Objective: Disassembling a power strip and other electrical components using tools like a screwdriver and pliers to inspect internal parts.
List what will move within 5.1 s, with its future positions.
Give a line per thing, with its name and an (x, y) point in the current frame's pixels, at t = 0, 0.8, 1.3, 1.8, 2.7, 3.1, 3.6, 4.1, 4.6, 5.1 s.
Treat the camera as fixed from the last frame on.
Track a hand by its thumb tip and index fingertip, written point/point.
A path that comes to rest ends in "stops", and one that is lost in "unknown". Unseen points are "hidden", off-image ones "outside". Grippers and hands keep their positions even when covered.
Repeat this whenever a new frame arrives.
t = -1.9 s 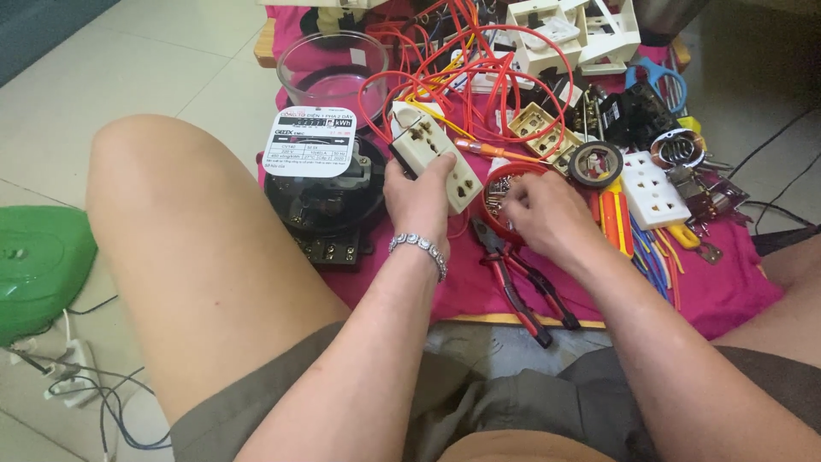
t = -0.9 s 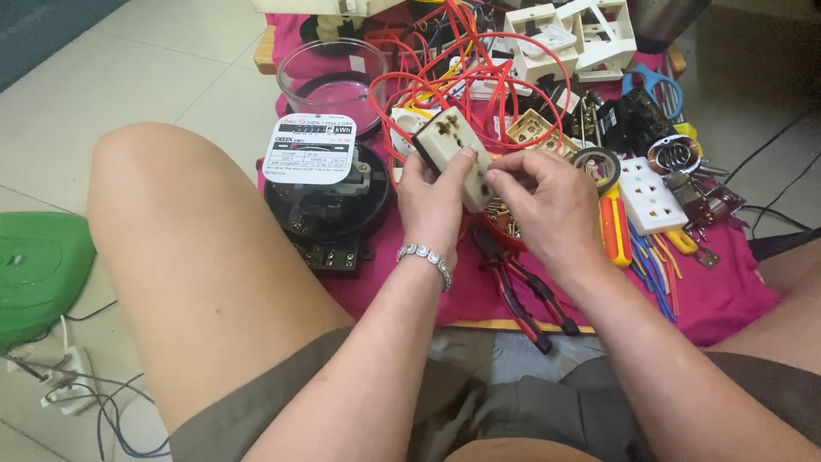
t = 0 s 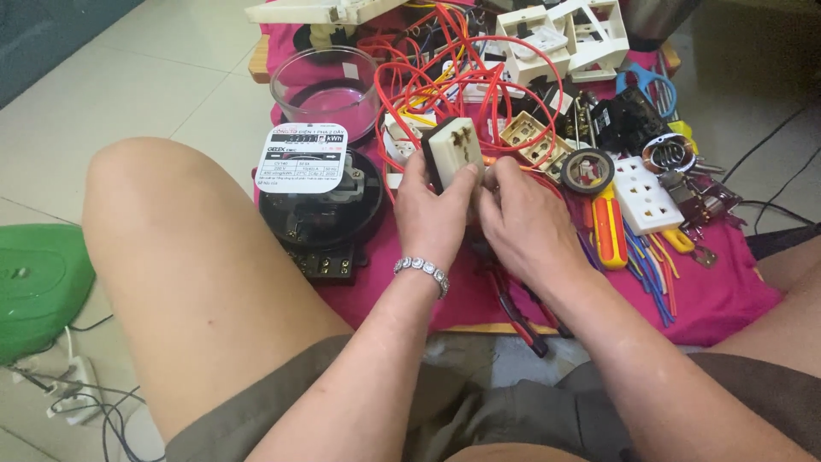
cream and black power strip with red cord: (454, 155) (461, 159) (435, 170) (434, 170) (441, 170) stops
long thin metal screw: hidden hidden (533, 213) (544, 208) (524, 198) (518, 205) (520, 202) (516, 205) (510, 196) (507, 173)
left hand: (474, 172)/(448, 154) (476, 177)/(449, 152) (451, 157)/(422, 162) (450, 158)/(422, 161) (453, 160)/(428, 163) (461, 163)/(437, 162) (459, 165)/(434, 166) (458, 165)/(434, 167) (456, 164)/(433, 167) (457, 155)/(433, 165)
right hand: (481, 191)/(490, 193) (486, 183)/(473, 204) (546, 213)/(542, 209) (560, 213)/(556, 207) (546, 200)/(543, 193) (531, 200)/(529, 192) (538, 198)/(534, 191) (533, 199)/(533, 193) (522, 200)/(525, 199) (526, 164)/(532, 155)

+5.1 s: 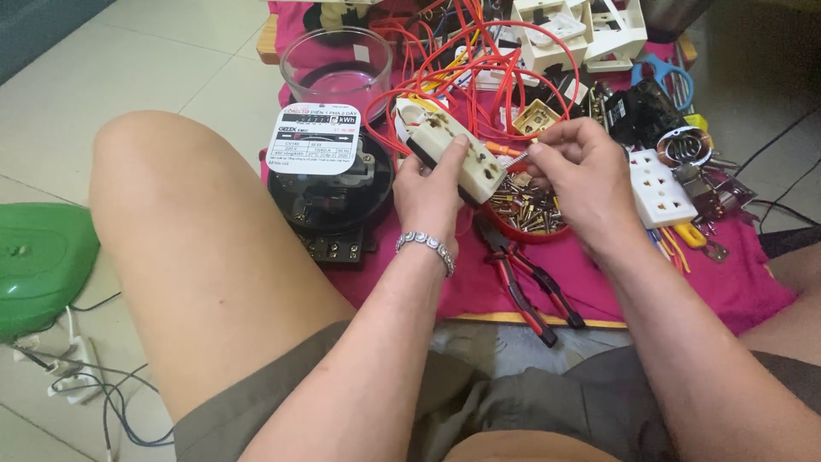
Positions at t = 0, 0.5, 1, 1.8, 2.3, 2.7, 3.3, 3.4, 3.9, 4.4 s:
cream and black power strip with red cord: (455, 155) (458, 156) (465, 157) (486, 149) (484, 148) (463, 151) (465, 153) (466, 154) (498, 165) (499, 166)
long thin metal screw: (517, 160) (529, 162) (519, 167) hidden hidden (536, 182) (553, 179) (555, 171) (521, 129) (509, 131)
left hand: (467, 140)/(441, 150) (466, 140)/(443, 149) (481, 153)/(457, 144) (503, 166)/(477, 138) (499, 166)/(476, 140) (481, 151)/(461, 140) (485, 150)/(462, 139) (476, 154)/(456, 142) (507, 160)/(485, 150) (506, 164)/(484, 149)
right hand: (537, 151)/(543, 143) (549, 148)/(549, 140) (531, 170)/(538, 178) (501, 191)/(505, 187) (508, 176)/(502, 205) (555, 182)/(550, 176) (560, 178)/(562, 167) (571, 162)/(567, 160) (536, 132)/(540, 119) (522, 138)/(522, 124)

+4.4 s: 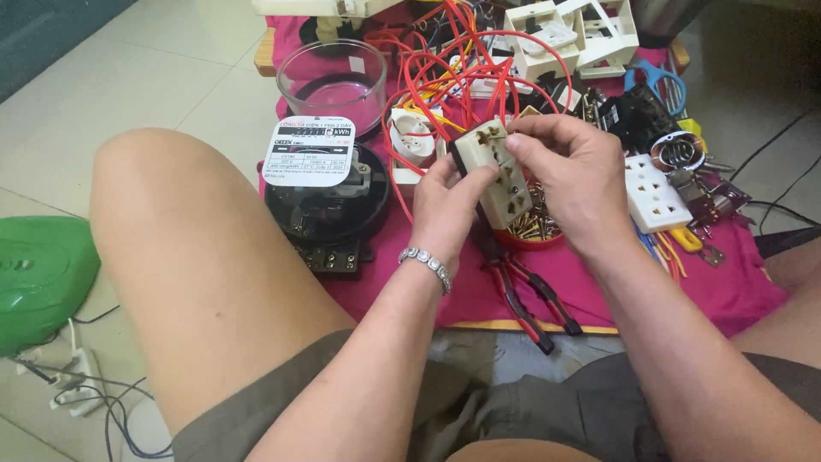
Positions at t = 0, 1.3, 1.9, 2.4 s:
cream and black power strip with red cord: (491, 172) (494, 154) stops
left hand: (498, 170)/(476, 155) (509, 178)/(493, 133) (504, 176)/(489, 134) (493, 181)/(482, 138)
right hand: (512, 144)/(512, 130) (528, 135)/(524, 164) (518, 139)/(532, 154) (530, 145)/(517, 174)

